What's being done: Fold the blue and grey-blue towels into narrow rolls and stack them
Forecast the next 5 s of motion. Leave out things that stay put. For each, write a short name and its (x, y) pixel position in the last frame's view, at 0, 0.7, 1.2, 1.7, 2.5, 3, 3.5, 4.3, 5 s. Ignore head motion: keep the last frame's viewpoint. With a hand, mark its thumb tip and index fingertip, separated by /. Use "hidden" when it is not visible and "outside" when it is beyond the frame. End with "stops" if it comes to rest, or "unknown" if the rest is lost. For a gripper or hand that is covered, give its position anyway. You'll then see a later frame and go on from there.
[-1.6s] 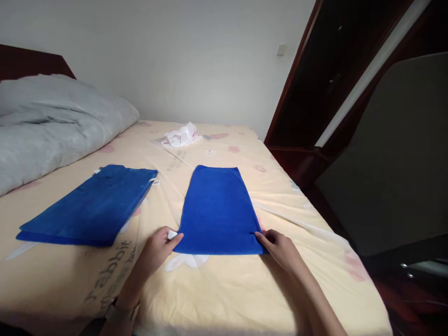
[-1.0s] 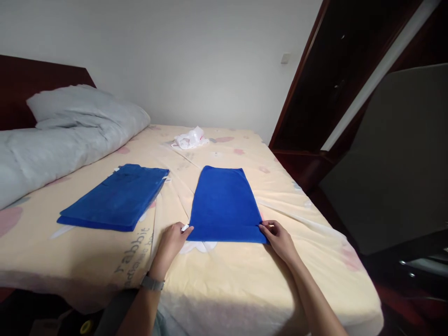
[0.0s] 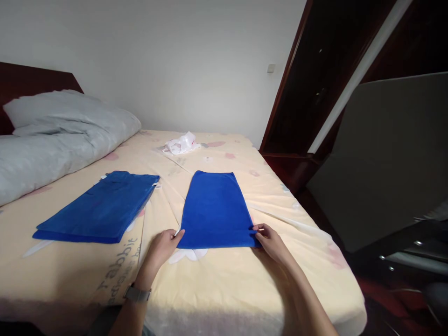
left hand: (184, 230)/(174, 243) (184, 227)/(176, 231) (179, 240)/(180, 236) (179, 236)/(182, 234) (179, 233)/(175, 243) (181, 229)/(175, 239) (180, 231)/(175, 233) (197, 256)/(204, 236) (182, 223)/(179, 224)
right hand: (255, 233)/(254, 229) (256, 231)/(256, 230) (256, 245)/(253, 243) (254, 234)/(251, 233) (254, 232)/(254, 236) (254, 225)/(256, 230) (254, 231)/(256, 229) (239, 255)/(233, 231) (253, 222)/(253, 217)

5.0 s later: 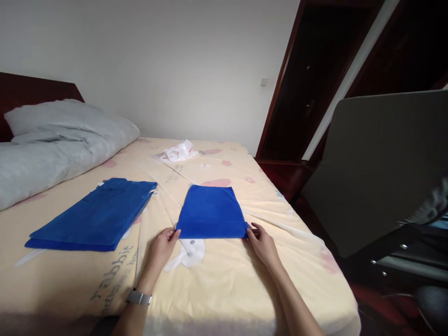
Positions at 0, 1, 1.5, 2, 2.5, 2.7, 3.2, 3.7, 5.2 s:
bright blue towel: (211, 212) (213, 224) (214, 224) (213, 216) (214, 215) (214, 215) (213, 230) (215, 227) (214, 218)
left hand: (179, 230)/(176, 231) (189, 249)/(195, 238) (192, 260)/(198, 239) (180, 230)/(179, 223) (184, 224)/(179, 230) (184, 223)/(177, 229) (171, 242)/(171, 240) (206, 263)/(209, 238) (182, 220)/(177, 221)
right hand: (249, 228)/(249, 224) (235, 244)/(232, 231) (244, 258)/(236, 236) (249, 225)/(249, 219) (245, 221)/(246, 219) (246, 222)/(247, 219) (246, 240)/(245, 230) (209, 258)/(210, 235) (245, 219)/(246, 217)

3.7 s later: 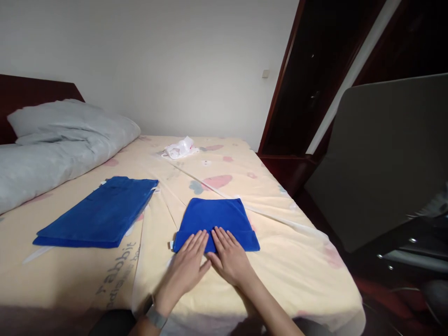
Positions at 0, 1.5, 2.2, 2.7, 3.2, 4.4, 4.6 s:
bright blue towel: (216, 223) (215, 214) (217, 235) (217, 235) (216, 232) (216, 219) (217, 221)
left hand: (207, 259)/(210, 235) (183, 217)/(178, 218) (189, 222)/(189, 216) (197, 251)/(205, 234) (180, 245)/(188, 232) (181, 227)/(187, 211) (174, 222)/(178, 210)
right hand: (210, 254)/(211, 232) (246, 215)/(247, 212) (248, 224)/(246, 219) (247, 243)/(241, 226) (254, 246)/(244, 230) (254, 223)/(255, 213) (255, 220)/(258, 217)

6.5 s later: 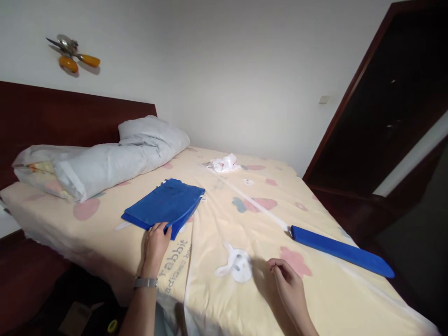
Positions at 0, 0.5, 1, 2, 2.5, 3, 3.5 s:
grey-blue towel: (167, 203) (169, 204) (196, 228) (253, 303) (249, 302) (275, 335) (276, 300)
left hand: (169, 225)/(169, 224) (195, 235)/(198, 226) (230, 255)/(233, 254) (227, 236)/(226, 233) (221, 242)/(226, 243) (208, 277)/(203, 270) (233, 209)/(223, 211)
right hand: (272, 267)/(269, 267) (247, 269)/(240, 275) (258, 258)/(245, 261) (279, 269)/(273, 261) (263, 262)/(264, 259) outside (351, 240)/(353, 249)

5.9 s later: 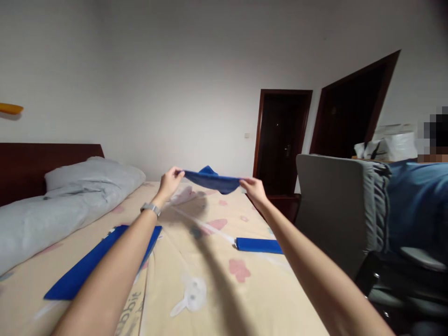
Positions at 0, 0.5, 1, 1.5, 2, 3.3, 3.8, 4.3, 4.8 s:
grey-blue towel: (211, 181) (207, 261) (209, 274) (211, 264) (211, 262) (211, 266) stops
left hand: (184, 173)/(183, 173) (170, 311)/(173, 308) outside (177, 309)/(174, 316) (182, 304)/(177, 314) outside/(213, 307) outside/(210, 307) outside/(211, 304) outside/(196, 306)
right hand: (239, 181)/(238, 180) (248, 300)/(242, 296) outside (247, 301)/(247, 308) (245, 300)/(249, 310) (248, 304)/(255, 317) (225, 308)/(222, 296) (226, 322)/(229, 293) outside/(231, 313)

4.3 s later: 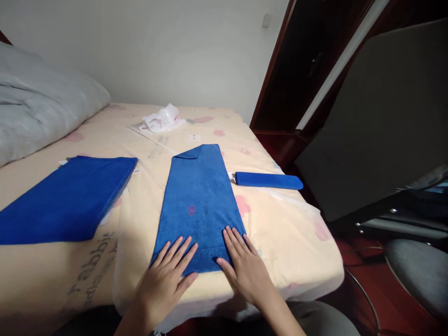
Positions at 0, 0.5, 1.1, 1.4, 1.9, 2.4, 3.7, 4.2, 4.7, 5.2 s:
left hand: (195, 275)/(200, 246) (172, 278)/(181, 249) (152, 267)/(165, 258) (153, 250)/(156, 250) (158, 241)/(157, 229) (156, 260)/(160, 251) (168, 272)/(178, 247) (151, 270)/(173, 250) (159, 236)/(155, 224) (154, 243)/(156, 235)
right hand: (218, 261)/(222, 232) (238, 274)/(224, 252) (247, 252)/(239, 249) (248, 237)/(244, 238) (245, 230)/(242, 228) (244, 242)/(244, 243) (241, 261)/(227, 237) (247, 252)/(235, 241) (241, 222)/(239, 219) (242, 231)/(240, 223)

